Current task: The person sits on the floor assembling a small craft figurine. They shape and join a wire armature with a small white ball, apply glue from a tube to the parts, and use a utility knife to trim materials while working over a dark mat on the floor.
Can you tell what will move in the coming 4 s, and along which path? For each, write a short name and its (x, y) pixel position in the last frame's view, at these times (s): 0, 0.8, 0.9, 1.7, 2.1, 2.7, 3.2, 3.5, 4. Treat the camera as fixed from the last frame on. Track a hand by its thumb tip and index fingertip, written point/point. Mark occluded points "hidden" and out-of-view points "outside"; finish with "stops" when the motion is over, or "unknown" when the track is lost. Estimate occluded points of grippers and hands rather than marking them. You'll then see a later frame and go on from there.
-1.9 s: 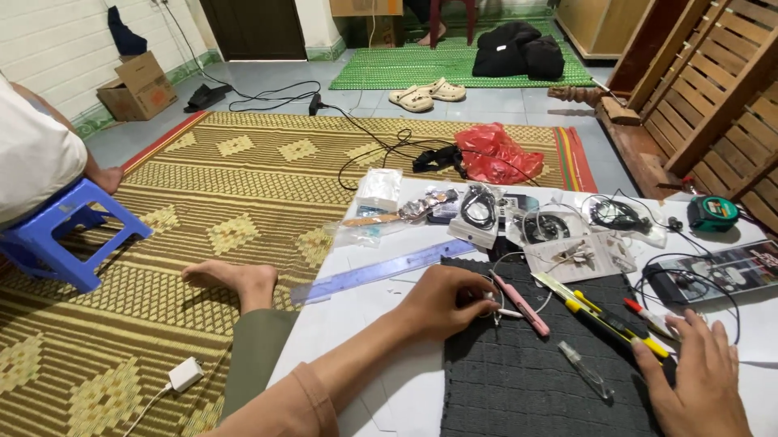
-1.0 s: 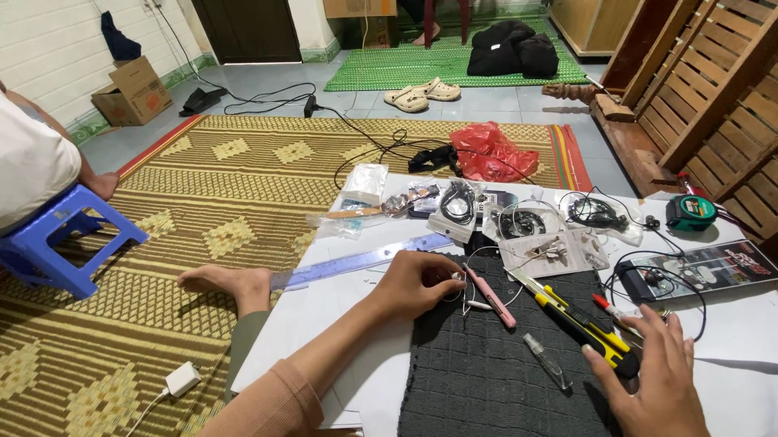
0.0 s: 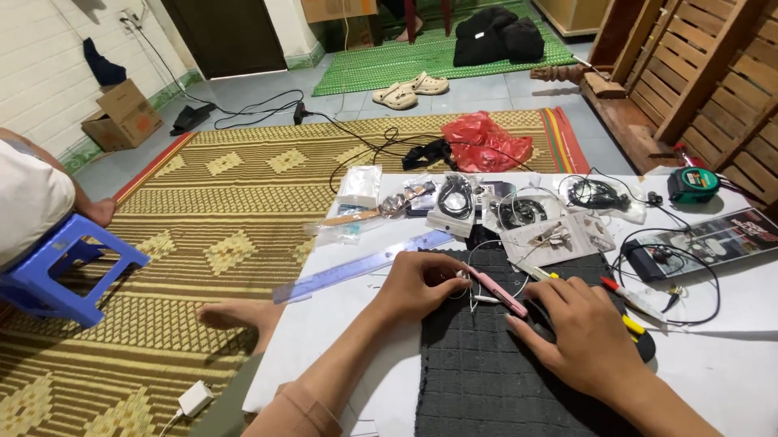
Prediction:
right hand: (513, 322)/(527, 297) (529, 302)/(530, 294) (524, 302)/(528, 299) (517, 307)/(520, 298) (515, 308)/(518, 301) stops

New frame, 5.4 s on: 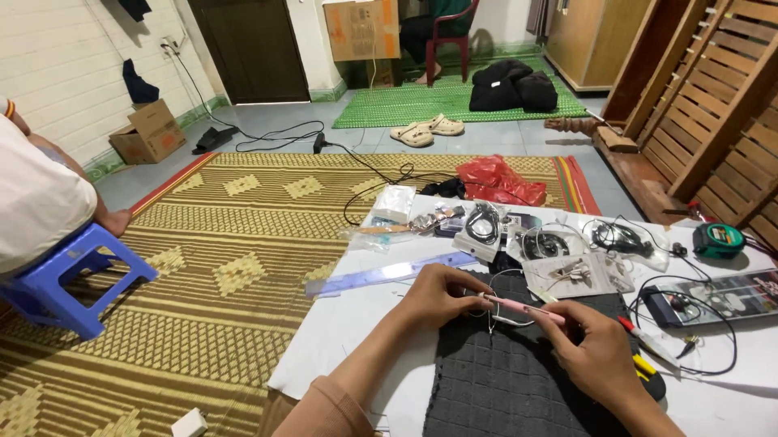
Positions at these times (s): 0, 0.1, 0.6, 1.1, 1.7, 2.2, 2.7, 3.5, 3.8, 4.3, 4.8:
left hand: (487, 307)/(492, 293) (488, 307)/(491, 293) (488, 305)/(490, 296) (488, 305)/(491, 298) (489, 304)/(490, 303) (486, 303)/(488, 299) (485, 301)/(489, 295) (496, 310)/(500, 300) (498, 308)/(501, 298) (499, 309)/(503, 302) (500, 313)/(503, 304)
right hand: (540, 320)/(539, 318) (542, 320)/(539, 322) (536, 324)/(535, 312) (533, 322)/(535, 322) (530, 323)/(535, 324) (532, 319)/(534, 329) (535, 316)/(540, 328) (547, 323)/(553, 324) (557, 320)/(558, 326) (555, 318)/(554, 328) (558, 313)/(558, 335)

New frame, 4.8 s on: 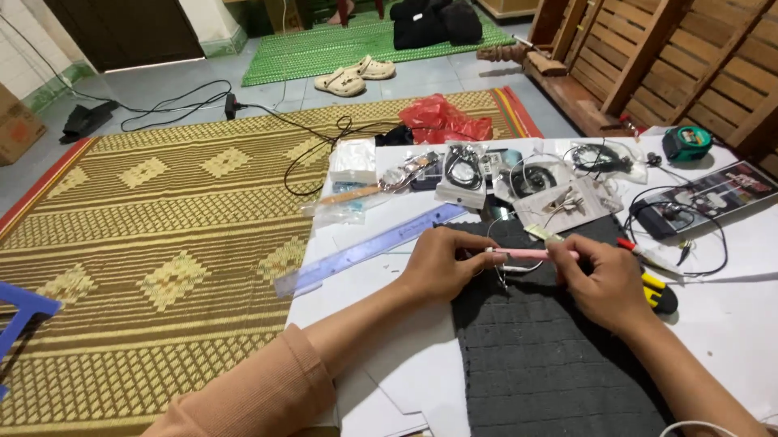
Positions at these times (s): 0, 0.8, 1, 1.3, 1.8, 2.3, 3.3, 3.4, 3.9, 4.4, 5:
pink pen-shaped tool: (532, 254) (533, 251) (533, 254) (527, 258) (511, 260) (510, 255) (513, 251) (512, 253) (509, 247) (509, 246) (504, 251)
white wired earphones: (504, 261) (506, 258) (506, 260) (502, 262) (491, 260) (491, 258) (493, 256) (491, 257) stops
left hand: (498, 260)/(497, 250) (494, 254)/(495, 246) (496, 257)/(498, 247) (495, 257)/(494, 248) (482, 255)/(480, 253) (481, 252)/(479, 248) (480, 250)/(479, 245) stops
right hand: (553, 248)/(553, 270) (545, 259)/(549, 258) (544, 254)/(550, 266) (541, 258)/(549, 270) (527, 259)/(533, 265) (525, 260)/(534, 268) (545, 222)/(546, 243) (547, 225)/(545, 245) (526, 254)/(526, 255) (526, 258)/(522, 255) (523, 255)/(518, 261)

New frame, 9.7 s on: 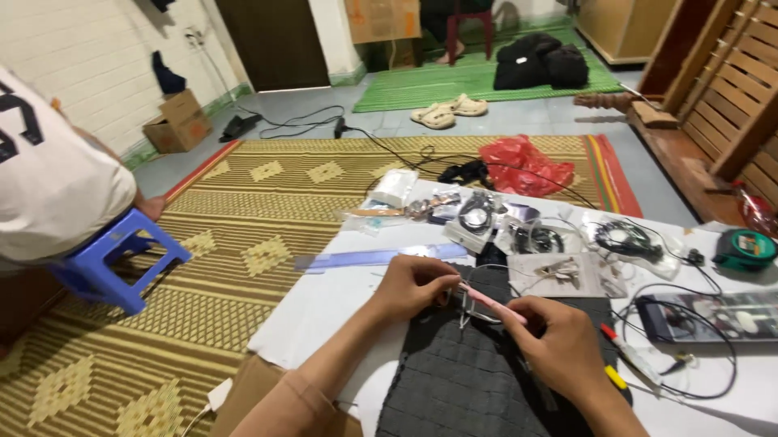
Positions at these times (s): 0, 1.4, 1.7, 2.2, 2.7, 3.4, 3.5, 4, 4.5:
pink pen-shaped tool: (494, 305) (492, 321) (492, 319) (494, 327) (501, 330) (500, 339) (497, 335) (527, 332) (605, 372)
white wired earphones: (469, 305) (464, 314) (466, 310) (468, 317) (474, 321) (474, 331) (473, 327) (493, 329) (506, 340)
left hand: (455, 283)/(461, 280) (326, 282)/(297, 300) (320, 291)/(293, 310) (314, 298)/(292, 314) (313, 302)/(293, 323) (310, 306)/(292, 315) (311, 306)/(293, 316) (306, 310)/(294, 308) (421, 356)/(417, 329)
right hand: (503, 316)/(506, 317) (505, 328)/(508, 333) (507, 329)/(513, 332) (505, 331)/(514, 336) (511, 336)/(518, 339) (512, 343)/(519, 346) (511, 341)/(520, 346) (540, 342)/(539, 345) (624, 385)/(619, 383)

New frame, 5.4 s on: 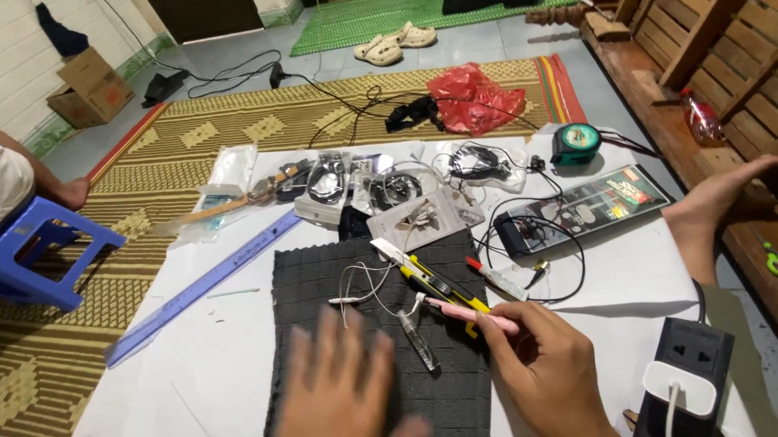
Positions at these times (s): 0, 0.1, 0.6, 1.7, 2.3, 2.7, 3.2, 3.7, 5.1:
pink pen-shaped tool: (472, 316) (465, 313) (462, 322) (481, 308) (462, 309) (473, 296) (469, 291) stops
white wired earphones: (371, 293) (368, 293) (367, 290) (370, 266) (373, 258) (379, 249) (382, 251) (370, 259) (371, 263)
left hand: (392, 392)/(388, 339) (420, 399)/(427, 364) (484, 383)/(477, 356) (419, 313)/(417, 299) (406, 298)/(398, 286) (423, 290)/(412, 270) (421, 292)/(412, 277) (411, 296)/(414, 283) (408, 298)/(412, 279)
right hand: (485, 327)/(488, 321) (482, 324)/(485, 316) (473, 333)/(485, 305) (507, 307)/(503, 304) (487, 325)/(488, 319) (482, 308)/(483, 305) (485, 293)/(486, 292) (482, 302)/(490, 307) (482, 288)/(481, 299)

